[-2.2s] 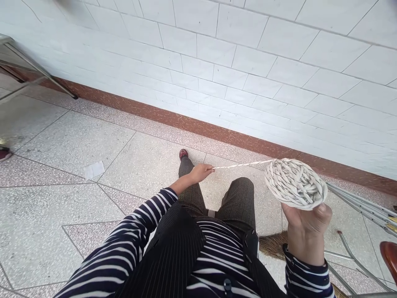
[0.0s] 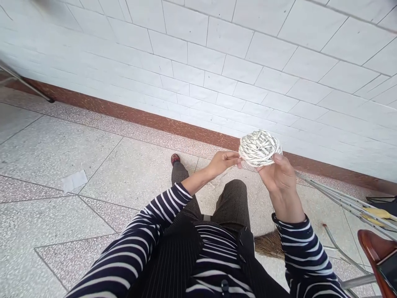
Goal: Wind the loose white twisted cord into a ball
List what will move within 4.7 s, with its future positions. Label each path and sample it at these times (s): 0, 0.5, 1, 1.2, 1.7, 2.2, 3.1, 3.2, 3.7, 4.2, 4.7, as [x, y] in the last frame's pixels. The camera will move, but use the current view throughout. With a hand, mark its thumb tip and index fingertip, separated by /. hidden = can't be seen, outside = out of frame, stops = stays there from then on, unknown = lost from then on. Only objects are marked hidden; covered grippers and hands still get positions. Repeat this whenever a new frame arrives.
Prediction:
ball of white twisted cord: [259, 148] [272, 157] [279, 159] [296, 154] [360, 186] [338, 186] [305, 175] [284, 165] [261, 160] [261, 171] [278, 172]
left hand: [243, 160]/[243, 163] [218, 157]/[220, 161] [245, 175]/[245, 175] [234, 176]/[230, 184] [216, 118]/[217, 123] [234, 92]/[237, 101] [223, 146]/[224, 148] [230, 155]/[232, 156] [244, 162]/[242, 167] [229, 166]/[231, 172] [212, 176]/[210, 182]
right hand: [272, 152]/[271, 133] [301, 168]/[293, 139] [311, 172]/[302, 141] [319, 167]/[319, 140] outside [366, 205]/[361, 176] [337, 191]/[319, 160] [309, 176]/[295, 153] [276, 161]/[267, 151] [276, 175]/[263, 161] [298, 179]/[280, 160]

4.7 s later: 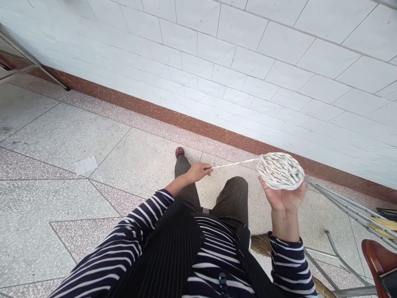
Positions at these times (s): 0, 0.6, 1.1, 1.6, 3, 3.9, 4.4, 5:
ball of white twisted cord: [280, 171] [256, 179] [247, 179] [250, 172] [262, 168] [322, 181] [354, 210] [345, 201]
left hand: [213, 170]/[211, 176] [217, 163]/[221, 159] [233, 171]/[234, 177] [227, 174]/[227, 181] [216, 172]/[222, 175] [210, 169]/[209, 173] [234, 97]/[243, 99] [242, 69]/[256, 77]
right hand: [300, 180]/[284, 159] [270, 186]/[263, 167] [260, 188]/[251, 168] [260, 180]/[257, 162] [272, 173]/[272, 158] [351, 204]/[335, 162] [391, 228]/[362, 185] [382, 230]/[370, 190]

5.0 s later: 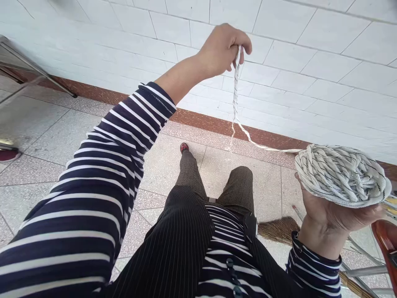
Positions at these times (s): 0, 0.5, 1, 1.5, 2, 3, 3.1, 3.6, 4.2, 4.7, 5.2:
ball of white twisted cord: [342, 175] [326, 169] [307, 161] [268, 152] [260, 158] [260, 171] [260, 172] [255, 182] [277, 169] [260, 162] [251, 149]
left hand: [233, 52]/[249, 59] [232, 100]/[241, 103] unknown
right hand: [376, 198]/[368, 162] [354, 183]/[345, 156] [332, 173]/[327, 145] [282, 155]/[279, 139] [274, 161]/[270, 145] [278, 176]/[266, 156] [277, 177]/[263, 156] [273, 186]/[257, 156] [289, 177]/[281, 148] [272, 170]/[266, 149] [242, 158]/[257, 141]

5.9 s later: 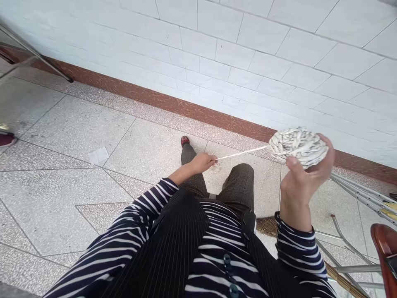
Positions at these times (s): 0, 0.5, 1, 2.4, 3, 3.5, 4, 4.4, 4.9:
ball of white twisted cord: [298, 147] [370, 179] [370, 182] [345, 177] [337, 175] [334, 174] [328, 172] [327, 173] [335, 176]
left hand: [214, 160]/[216, 164] [208, 116]/[208, 120] [249, 16]/[263, 26] [243, 70]/[255, 80] [241, 80]/[252, 90] [241, 96]/[248, 101] [235, 111]/[241, 113] [230, 111]/[238, 113] [275, 27]/[294, 29]

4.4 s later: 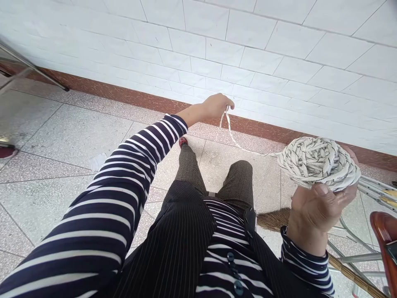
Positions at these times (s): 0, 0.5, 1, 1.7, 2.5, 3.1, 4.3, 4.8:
ball of white twisted cord: [318, 163] [321, 165] [319, 168] [285, 153] [261, 150] [259, 153] [256, 148] [226, 176]
left hand: [222, 109]/[231, 110] [252, 21]/[274, 21] [233, 24]/[247, 36] [226, 142]/[230, 142] [242, 158]/[241, 163] [239, 159]/[240, 162] [224, 178]/[228, 181] [223, 160]/[223, 164]
right hand: [311, 185]/[345, 150] [313, 184]/[348, 154] [315, 184]/[348, 155] [296, 163]/[295, 147] [273, 152]/[269, 140] [272, 153]/[266, 141] [248, 152]/[262, 139] [228, 177]/[225, 167]

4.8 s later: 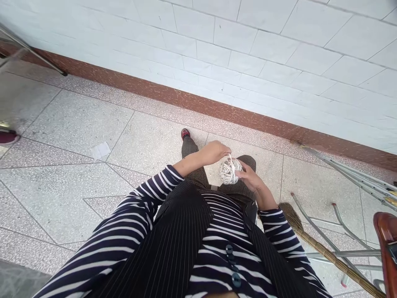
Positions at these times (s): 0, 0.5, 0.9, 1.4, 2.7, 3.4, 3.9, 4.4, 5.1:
ball of white twisted cord: [231, 171] [243, 164] [254, 157] [268, 151] [288, 169] [246, 161] [244, 166] [253, 158] [227, 174]
left hand: [228, 155]/[227, 159] [228, 156]/[232, 160] [228, 173]/[228, 178] [223, 166]/[223, 170] [217, 156]/[221, 159] [231, 161]/[232, 165] [226, 164]/[229, 167] [219, 170]/[223, 173] [223, 166]/[222, 170]
right hand: [233, 172]/[229, 161] [253, 173]/[245, 149] [253, 163]/[263, 149] [269, 158]/[279, 145] [309, 189]/[294, 155] [254, 164]/[248, 152] [244, 171]/[248, 156] [254, 160]/[257, 150] unknown

